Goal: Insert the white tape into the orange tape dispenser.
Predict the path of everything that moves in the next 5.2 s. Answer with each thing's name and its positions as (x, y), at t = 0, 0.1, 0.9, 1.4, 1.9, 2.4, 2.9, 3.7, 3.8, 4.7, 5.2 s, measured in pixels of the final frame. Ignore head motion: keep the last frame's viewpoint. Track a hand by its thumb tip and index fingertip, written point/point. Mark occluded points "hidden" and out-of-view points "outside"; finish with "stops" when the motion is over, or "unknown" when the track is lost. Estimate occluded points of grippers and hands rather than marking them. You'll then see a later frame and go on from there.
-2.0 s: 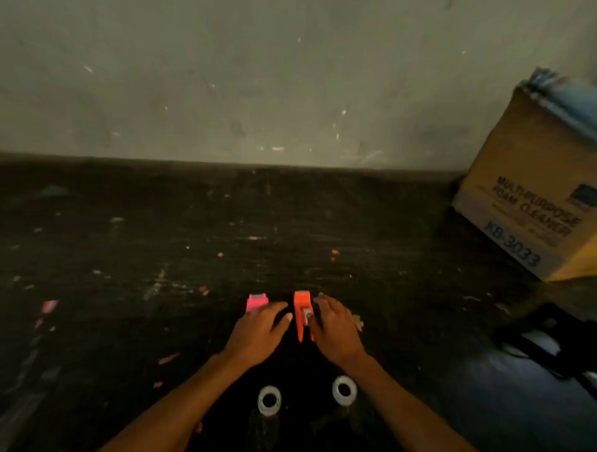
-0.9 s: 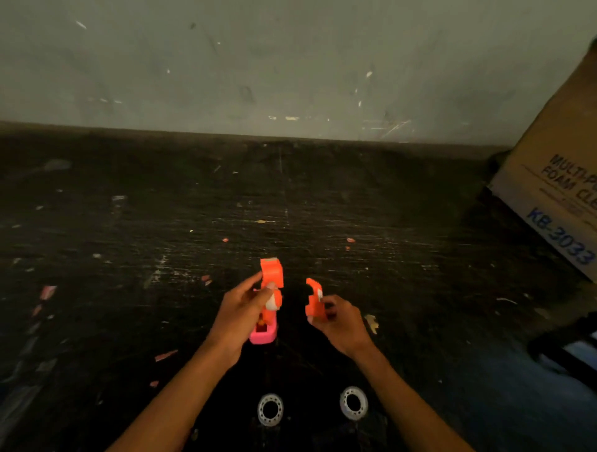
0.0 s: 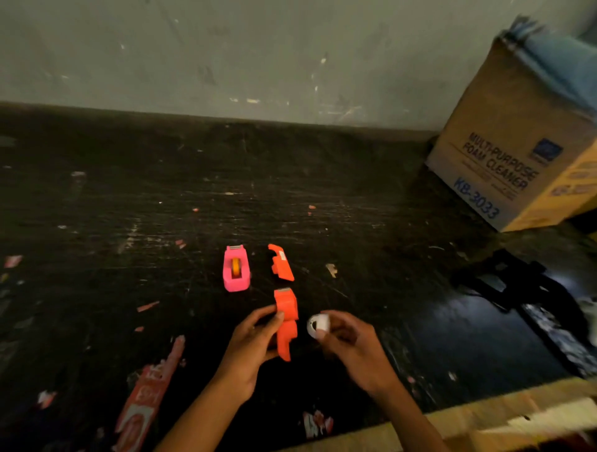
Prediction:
orange tape dispenser body: (286, 322) (282, 321) (277, 311) (262, 294) (217, 284) (231, 273) (246, 270) (263, 275) (266, 275) (275, 279) (278, 279)
orange dispenser side cover: (281, 263) (281, 263) (281, 263) (281, 263) (274, 259) (242, 266) (257, 266) (277, 277) (280, 277) (287, 284) (290, 282)
thin white tape roll: (322, 323) (339, 325) hidden hidden (337, 330) stops
white tape roll: (313, 327) (313, 327) (296, 308) (267, 296) (213, 285) (228, 278) (245, 277) (269, 286) (274, 286) (283, 297) (288, 292)
left hand: (285, 317)/(287, 309) (280, 316)/(281, 308) (281, 303)/(281, 300) (257, 286)/(270, 287) (207, 272)/(226, 278) (218, 265)/(233, 266) (235, 264)/(246, 257) (260, 271)/(262, 251) (266, 271)/(268, 250) (292, 280)/(278, 245) (300, 278)/(278, 240)
right hand: (317, 336)/(318, 320) (332, 334)/(333, 318) (303, 321)/(292, 304) (288, 277)/(280, 283) (273, 265)/(278, 261) (238, 279)/(237, 257) (251, 293)/(250, 261) (284, 281)/(277, 264) (286, 270)/(277, 257) (285, 229)/(280, 234) (288, 239)/(284, 235)

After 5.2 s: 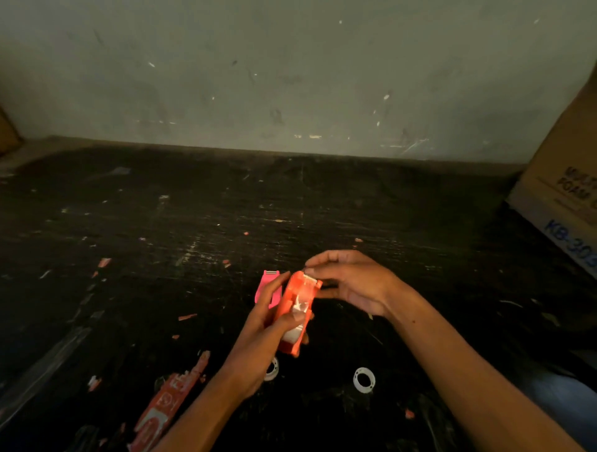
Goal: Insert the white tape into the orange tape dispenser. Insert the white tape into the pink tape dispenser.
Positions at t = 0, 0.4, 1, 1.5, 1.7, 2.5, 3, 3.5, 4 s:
orange tape dispenser body: (298, 310) (306, 302) (310, 292) (308, 301) (312, 291) stops
orange dispenser side cover: (307, 316) (312, 306) (317, 296) (317, 305) (322, 295) stops
white tape roll: (295, 325) (304, 302) (311, 292) stops
yellow tape roll: (268, 291) (268, 291) (268, 291) (268, 291) (268, 293) (274, 312) (328, 340) (335, 366) (298, 380)
small clear plastic spindle: hidden hidden hidden hidden hidden (265, 311) (304, 403) (308, 390) (237, 341)
left hand: (307, 312)/(295, 270) (308, 284)/(302, 288) (310, 284)/(318, 285) (269, 299)/(271, 280) (272, 305)/(270, 291) (268, 308)/(283, 315) (277, 337)/(282, 332) (317, 396)/(315, 390) (244, 343)/(248, 334)
right hand: (305, 270)/(301, 265) (311, 296)/(303, 290) (315, 292)/(305, 280) (301, 272)/(297, 265) (268, 281)/(269, 288) (265, 313)/(265, 308) (322, 345)/(323, 341) (331, 373)/(331, 369) (270, 377)/(280, 357)

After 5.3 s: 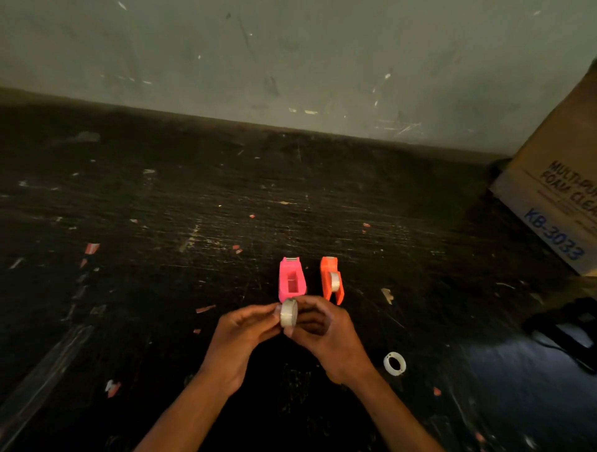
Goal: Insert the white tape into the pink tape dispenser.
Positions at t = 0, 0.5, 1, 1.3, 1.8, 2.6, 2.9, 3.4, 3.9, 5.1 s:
white tape roll: (288, 313) (287, 306) (293, 287) (294, 277) (293, 273) (293, 278) stops
small clear plastic spindle: (280, 313) (280, 303) (289, 283) hidden hidden hidden hidden hidden hidden hidden
left hand: (278, 316)/(284, 305) (278, 306)/(287, 302) (282, 289)/(293, 282) (295, 297)/(295, 277) (291, 295)/(288, 273) (291, 295)/(293, 270) (289, 295)/(292, 276) (291, 295)/(296, 264) stops
right hand: (285, 331)/(288, 303) (284, 320)/(283, 293) (290, 296)/(289, 274) (290, 282)/(291, 268) (293, 276)/(292, 262) (295, 276)/(293, 263) (295, 281)/(290, 269) (294, 265)/(291, 270) (297, 256)/(294, 258) (300, 243)/(295, 247)

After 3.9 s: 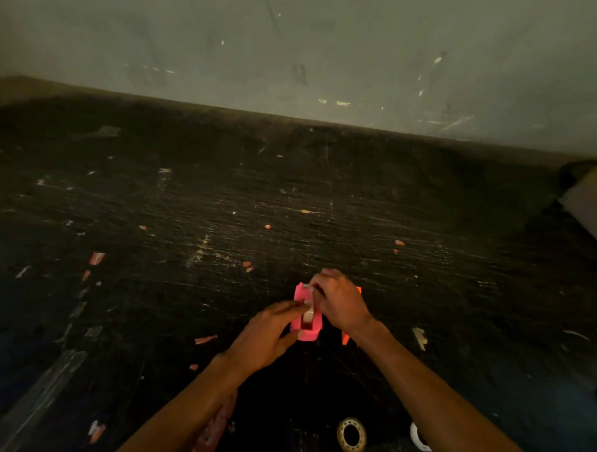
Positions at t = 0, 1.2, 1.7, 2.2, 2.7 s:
thin white tape roll: (421, 436) (421, 436) (421, 436) (338, 405) (256, 332)
yellow tape roll: (352, 435) (352, 435) (352, 435) (279, 384) (215, 326)
left hand: (303, 331)/(312, 298) (302, 332)/(311, 299) (368, 440)/(377, 389) (290, 397)/(299, 364) (221, 333)/(227, 302)
right hand: (312, 285)/(309, 286) (318, 266)/(311, 269) (412, 399)/(410, 381) (332, 414)/(331, 379) (256, 338)/(254, 309)

